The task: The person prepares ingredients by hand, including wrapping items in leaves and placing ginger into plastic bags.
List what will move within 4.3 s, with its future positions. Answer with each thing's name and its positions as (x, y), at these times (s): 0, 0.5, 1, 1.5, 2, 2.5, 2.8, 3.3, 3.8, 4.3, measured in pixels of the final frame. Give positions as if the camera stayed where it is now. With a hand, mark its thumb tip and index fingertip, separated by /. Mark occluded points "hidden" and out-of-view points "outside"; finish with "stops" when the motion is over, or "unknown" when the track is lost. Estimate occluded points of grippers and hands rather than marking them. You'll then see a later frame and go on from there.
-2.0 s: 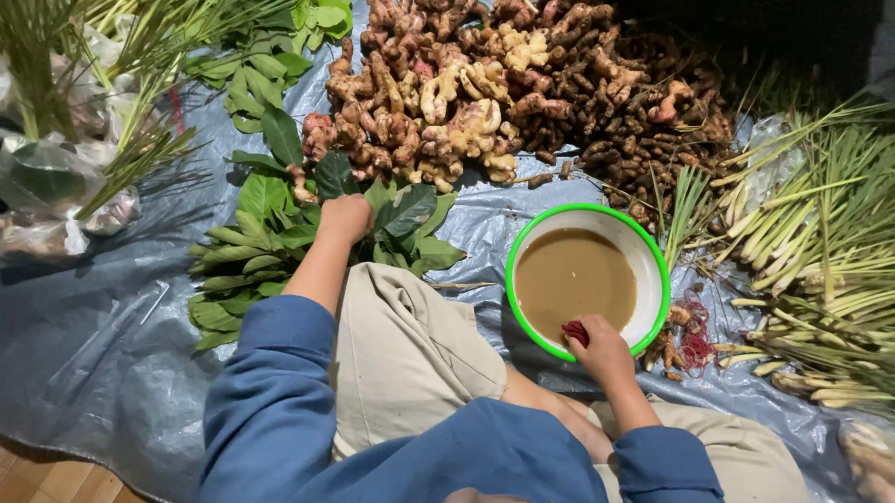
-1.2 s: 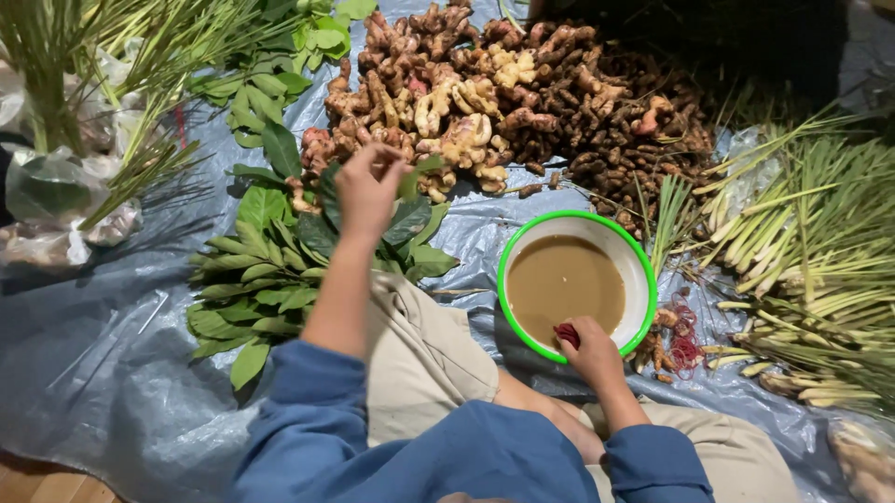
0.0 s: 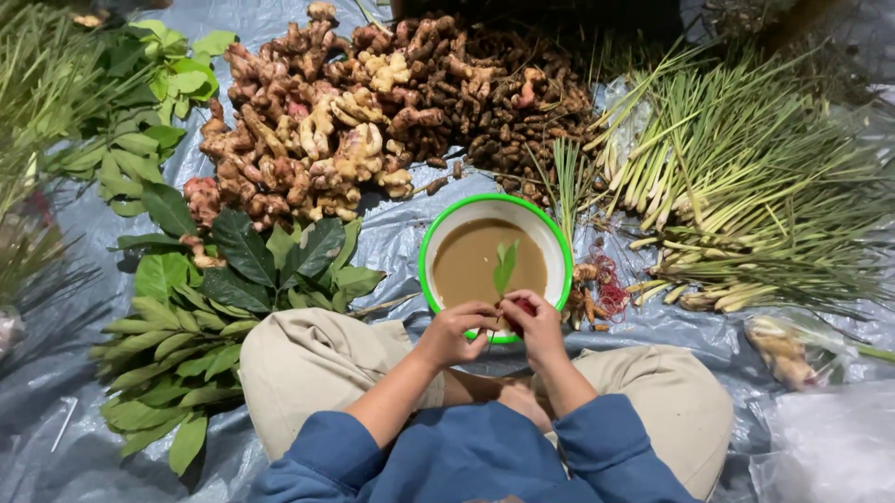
sprig of two green leaves: (505, 268) (525, 277) (515, 280) (494, 276) (493, 287) (496, 282) (488, 287) (487, 275) (501, 266) (524, 280)
left hand: (489, 331)/(500, 331) (491, 319)/(495, 325) (494, 313)/(495, 301) (493, 309)/(491, 305) (491, 304)/(492, 296) (496, 306)/(498, 303) (495, 305)/(500, 306) (492, 304)/(496, 304) stops
right hand: (502, 301)/(507, 296) (503, 297)/(510, 302) (497, 300)/(505, 305) (493, 311)/(494, 304) (486, 315)/(492, 308) (494, 314)/(496, 302) (498, 310)/(495, 306) (500, 304)/(494, 301) (528, 284)/(536, 293) (498, 301)/(515, 310)

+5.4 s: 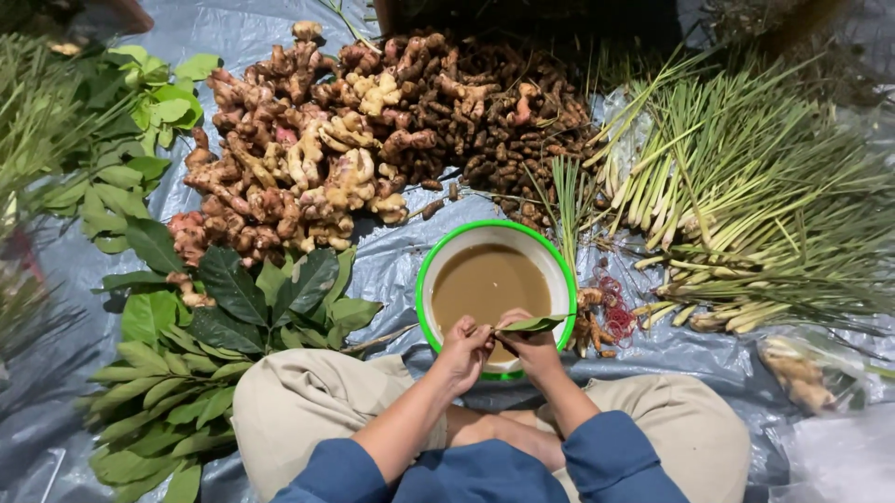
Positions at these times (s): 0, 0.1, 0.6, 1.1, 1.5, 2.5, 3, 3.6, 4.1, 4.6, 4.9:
sprig of two green leaves: (530, 324) (530, 323) (536, 318) (526, 330) (527, 327) (533, 321) (514, 340) (539, 331) (550, 319) (527, 313) (482, 309)
left hand: (490, 327)/(470, 325) (490, 326)/(469, 326) (492, 327)/(466, 324) (489, 334)/(470, 323) (483, 333)/(465, 330) (489, 332)/(469, 331) (494, 332)/(492, 329) (496, 339)/(494, 338) (396, 274)/(387, 262) (479, 323)/(480, 294) (481, 323)/(484, 326)
right hand: (492, 332)/(498, 329) (492, 332)/(498, 329) (495, 328)/(500, 325) (495, 331)/(499, 328) (486, 335)/(493, 332) (494, 331)/(506, 325) (501, 336)/(498, 332) (499, 335)/(508, 335) (511, 325)/(519, 321) (493, 338)/(500, 340) (478, 356)/(483, 349)

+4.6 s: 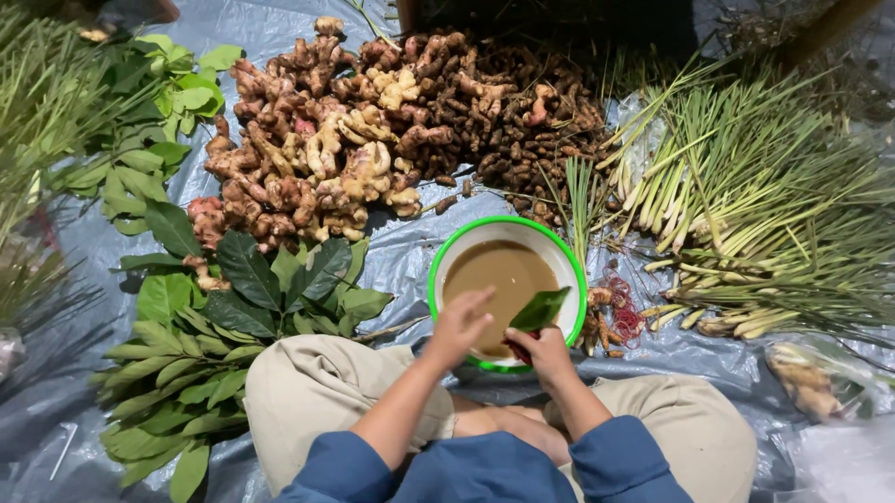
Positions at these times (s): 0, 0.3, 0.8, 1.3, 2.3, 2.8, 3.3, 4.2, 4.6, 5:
small dark red cloth: (519, 349) (513, 346) (511, 335) (541, 316) (529, 322) (496, 330) (497, 330) (487, 334) (516, 314) (496, 335)
sprig of two green leaves: (540, 310) (495, 305) (466, 300) (468, 299) (485, 306) (498, 301) (487, 296) (496, 297) (496, 307) (488, 296)
left hand: (492, 318)/(494, 288) (493, 319)/(495, 323) (477, 317)/(474, 305) (477, 316)/(477, 306) (496, 328)/(489, 309) (495, 345)/(500, 327) (490, 320)/(495, 310) (485, 340)/(498, 312) (496, 337)/(502, 303) (495, 327)/(497, 306)
right hand: (505, 333)/(512, 337) (489, 351)/(494, 344) (515, 349)/(512, 331) (523, 315)/(521, 301) (526, 319)/(535, 306) (494, 338)/(489, 319) (490, 336)/(490, 318) (482, 338)/(482, 321) (507, 315)/(511, 301) (490, 339)/(492, 323)

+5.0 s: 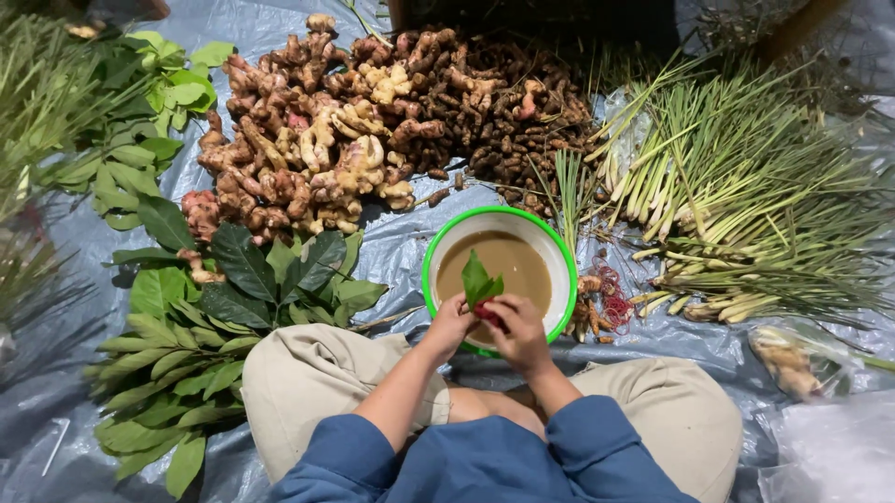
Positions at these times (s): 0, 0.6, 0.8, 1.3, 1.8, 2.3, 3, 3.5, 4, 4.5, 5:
small dark red cloth: (488, 316) (509, 303) (523, 297) (484, 325) (509, 304) (481, 327) (495, 317) (535, 292) (515, 308) stops
sprig of two green leaves: (480, 282) (491, 297) (490, 295) (489, 291) (499, 332) (490, 293) (488, 312) (496, 311) (480, 286) (476, 281) (487, 294)
left hand: (487, 312)/(489, 291) (492, 326)/(500, 301) (490, 326)/(496, 309) (497, 334)/(495, 317) (494, 359)/(506, 330) (493, 337)/(491, 296) (492, 343)/(503, 298) (494, 340)/(487, 290) (487, 312)/(475, 281) (479, 285)/(484, 291) (485, 299)/(485, 298)
right hand: (482, 320)/(484, 304) (501, 301)/(504, 288) (515, 296)/(521, 283) (481, 332)/(477, 319) (505, 304)/(504, 295) (479, 333)/(475, 323) (492, 315)/(491, 302) (528, 291)/(534, 281) (508, 307)/(510, 295) (510, 303)/(516, 287) (500, 311)/(504, 295)

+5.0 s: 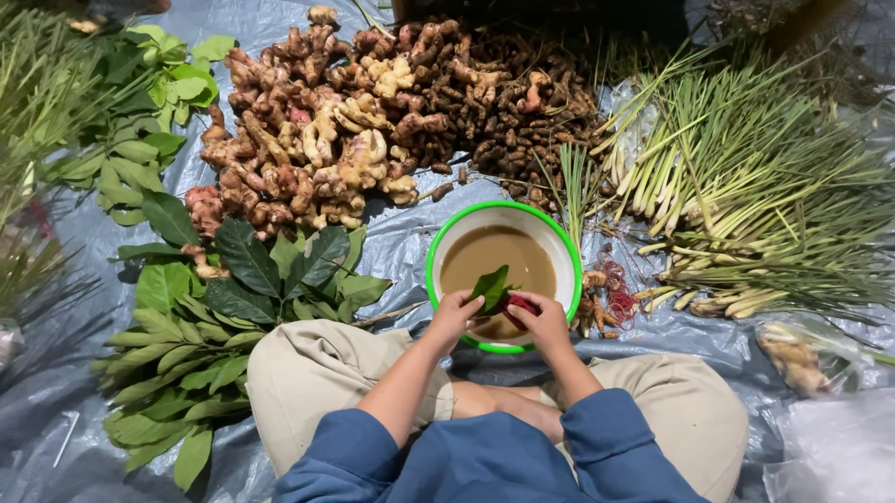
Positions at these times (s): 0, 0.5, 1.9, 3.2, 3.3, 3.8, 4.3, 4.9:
small dark red cloth: (522, 307) (524, 301) (523, 301) (522, 313) (524, 312) (513, 321) (511, 321) (503, 310)
sprig of two green leaves: (491, 291) (493, 292) (498, 298) (501, 302) (512, 295) (492, 285) (491, 284) (487, 273)
left hand: (489, 295)/(490, 294) (488, 299)/(492, 298) (490, 295)/(502, 298) (487, 294)/(496, 302) (502, 302)/(506, 305) (494, 305)/(487, 286) (488, 299)/(482, 276) (489, 304)/(479, 276)
right hand: (504, 308)/(509, 291) (514, 301)/(522, 285) (523, 305)/(518, 287) (502, 304)/(511, 310) (503, 301)/(509, 307) (506, 301)/(511, 290) (499, 306)/(506, 311) (492, 308)/(492, 297)

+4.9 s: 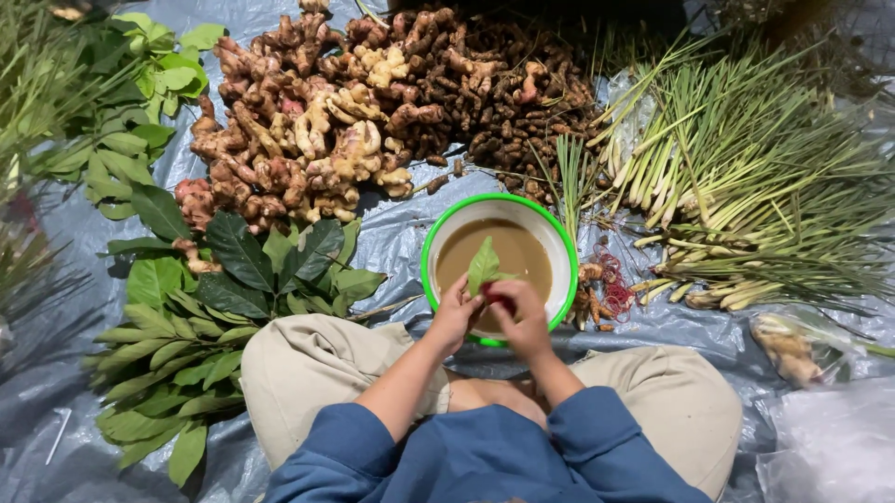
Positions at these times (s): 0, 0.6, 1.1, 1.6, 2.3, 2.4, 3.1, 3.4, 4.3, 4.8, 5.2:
small dark red cloth: (501, 303) (499, 291) (519, 285) (486, 307) (534, 280) (542, 278) (500, 299) (511, 291) hidden hidden hidden
sprig of two green leaves: (484, 267) (485, 268) (490, 276) (497, 275) (510, 311) (506, 303) (500, 286) (499, 302) (517, 290) stops
left hand: (486, 297)/(476, 269) (487, 299)/(483, 270) (488, 300)/(485, 269) (492, 314)/(493, 274) (503, 331)/(507, 289) (500, 324)/(502, 282) (494, 318)/(496, 280) (497, 322)/(498, 281) (489, 301)/(511, 289) (491, 304)/(516, 293) (487, 311)/(520, 300)
right hand: (490, 302)/(489, 291) (496, 296)/(491, 288) (517, 286)/(514, 278) (483, 314)/(476, 307) (530, 281)/(529, 274) (537, 279)/(537, 271) (498, 303)/(491, 298) (510, 293)/(505, 289) (498, 298)/(503, 281) (503, 297)/(501, 296) (503, 298)/(505, 298)

